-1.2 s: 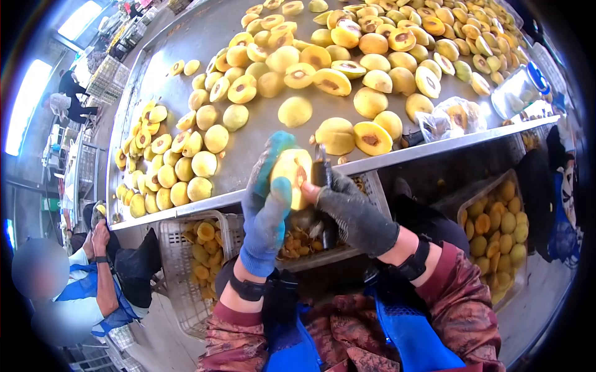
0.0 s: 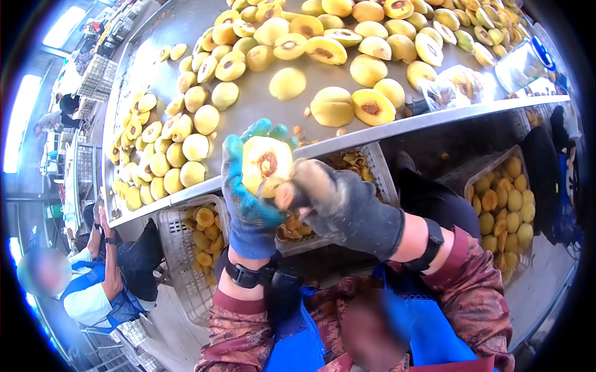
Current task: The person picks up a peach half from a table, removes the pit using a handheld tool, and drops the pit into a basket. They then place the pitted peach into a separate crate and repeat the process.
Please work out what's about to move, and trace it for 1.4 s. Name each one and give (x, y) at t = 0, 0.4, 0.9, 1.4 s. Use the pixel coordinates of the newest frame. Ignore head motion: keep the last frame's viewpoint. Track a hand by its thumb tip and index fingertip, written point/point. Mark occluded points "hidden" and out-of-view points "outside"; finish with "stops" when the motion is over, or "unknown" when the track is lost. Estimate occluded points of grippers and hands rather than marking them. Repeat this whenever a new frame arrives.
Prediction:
yellow peach half: (266, 166) (271, 173) (273, 182) (290, 179)
black-handled pitting tool: (298, 193) (295, 176) (292, 190) (301, 200)
left hand: (248, 149)/(266, 129) (235, 153)/(267, 132) (255, 171)/(267, 146) (266, 156)/(294, 140)
right hand: (291, 193)/(288, 175) (299, 180)/(296, 171) (294, 217)/(276, 168) (300, 227)/(291, 199)

